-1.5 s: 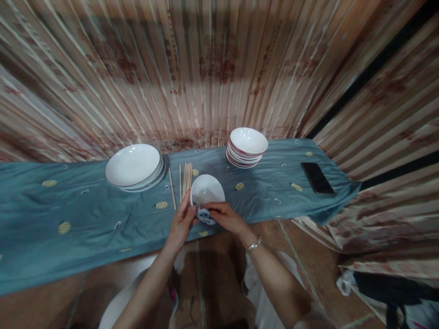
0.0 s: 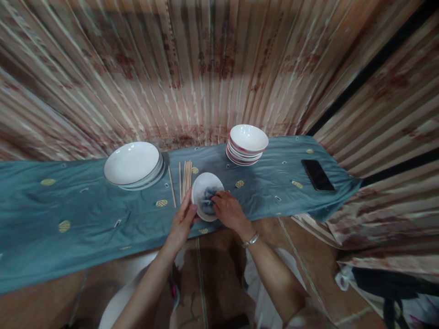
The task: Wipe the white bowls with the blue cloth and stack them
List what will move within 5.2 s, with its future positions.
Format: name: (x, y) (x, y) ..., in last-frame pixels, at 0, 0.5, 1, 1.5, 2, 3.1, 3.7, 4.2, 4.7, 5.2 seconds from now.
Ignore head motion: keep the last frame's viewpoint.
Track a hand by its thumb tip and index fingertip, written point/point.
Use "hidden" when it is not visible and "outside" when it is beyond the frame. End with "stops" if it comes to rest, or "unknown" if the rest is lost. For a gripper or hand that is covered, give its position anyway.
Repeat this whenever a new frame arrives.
blue cloth: (209, 199) (201, 205) (201, 190) (205, 198) (203, 211) (210, 179) (216, 195) (214, 214) (202, 216) (205, 195)
right hand: (215, 203)/(210, 203) (208, 208)/(196, 208) (206, 203)/(195, 190) (212, 205)/(205, 202) (210, 213)/(202, 216) (215, 187)/(211, 175) (223, 203)/(218, 197) (222, 218)/(213, 214) (208, 219)/(199, 214) (205, 197)/(202, 195)

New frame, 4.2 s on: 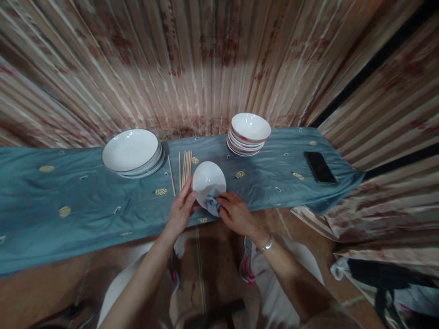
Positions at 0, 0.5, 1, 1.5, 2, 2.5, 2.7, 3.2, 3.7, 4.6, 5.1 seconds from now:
blue cloth: (213, 203) (201, 204) (203, 183) (208, 174) (208, 187) (204, 193) (202, 188) (207, 183) (207, 200) (210, 177) (208, 196)
left hand: (198, 190)/(191, 176) (193, 189)/(193, 179) (198, 193)/(196, 178) (203, 199)/(197, 179) stops
right hand: (221, 207)/(212, 203) (207, 207)/(198, 202) (204, 185)/(200, 183) (209, 178)/(205, 171) (216, 193)/(210, 190) (210, 201)/(197, 200) (207, 199)/(193, 191) (213, 193)/(205, 184) (215, 203)/(204, 205) (210, 189)/(204, 177) (215, 197)/(207, 198)

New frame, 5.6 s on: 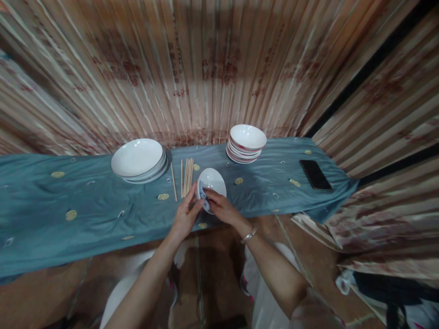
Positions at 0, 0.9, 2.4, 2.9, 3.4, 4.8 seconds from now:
blue cloth: (204, 196) (210, 198) (216, 181) (212, 206) (216, 204) (204, 188)
left hand: (203, 200)/(196, 183) (204, 200)/(196, 183) (205, 201)/(197, 184) (206, 198)/(197, 182) (204, 198)/(192, 180) (202, 196)/(201, 192)
right hand: (206, 201)/(193, 195) (215, 203)/(208, 203) (219, 194)/(214, 186) (212, 204)/(211, 211) (216, 208)/(213, 211) (197, 210)/(199, 185)

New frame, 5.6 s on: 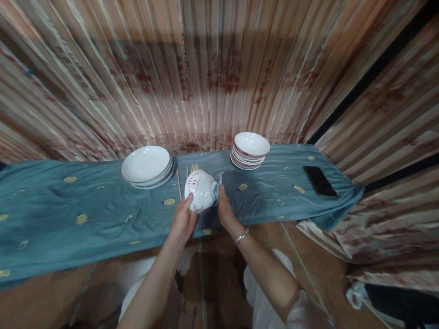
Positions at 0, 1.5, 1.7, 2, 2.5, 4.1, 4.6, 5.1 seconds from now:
white bowl with red and blue pattern: (202, 190) hidden (212, 196) (215, 193) (203, 192) (209, 201) (209, 194) (203, 197)
blue cloth: (218, 188) (208, 178) (219, 172) (226, 170) (223, 182) (210, 180) (225, 181) (223, 187)
right hand: (221, 186)/(214, 179) (209, 199)/(206, 181) (222, 186)/(218, 171) (232, 177)/(221, 174) (223, 187)/(218, 181) (215, 199)/(210, 182) (229, 183)/(220, 183) (219, 199)/(223, 185)

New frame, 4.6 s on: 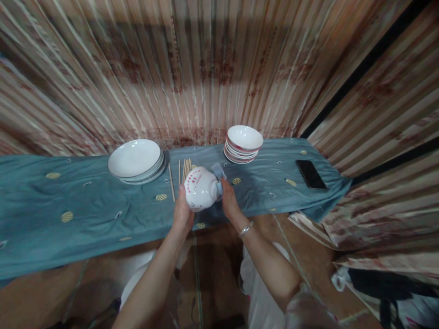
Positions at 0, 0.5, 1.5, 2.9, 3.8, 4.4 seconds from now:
white bowl with red and blue pattern: (201, 188) (195, 191) (195, 191) (198, 191) (207, 192) (221, 185)
blue cloth: (218, 175) (216, 181) (210, 179) (210, 188) (235, 195) (243, 190)
left hand: (182, 185)/(193, 178) (174, 187)/(186, 177) (177, 186)/(188, 177) (180, 185)/(193, 178) (208, 188)/(204, 182) (229, 203)/(234, 201)
right hand: (222, 178)/(213, 177) (211, 194)/(215, 179) (208, 195)/(207, 181) (212, 201)/(206, 191) (241, 185)/(237, 191) (235, 193)/(237, 183)

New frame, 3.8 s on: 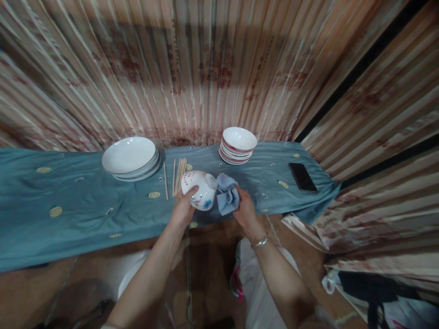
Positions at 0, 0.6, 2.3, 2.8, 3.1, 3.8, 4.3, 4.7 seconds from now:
white bowl with red and blue pattern: (200, 190) (214, 184) (241, 133) (239, 137) (240, 136) (240, 139) stops
blue cloth: (227, 195) (235, 190) (254, 153) (253, 154) (261, 153) (207, 188) (166, 199) (153, 193)
left hand: (201, 186)/(198, 181) (221, 202)/(226, 200) (227, 138)/(228, 132) unknown
right hand: (234, 185)/(230, 191) (227, 192)/(230, 182) (254, 141)/(250, 137) (251, 142)/(249, 139) (257, 138)/(257, 137) (204, 173)/(205, 179) (164, 179)/(167, 188) unknown

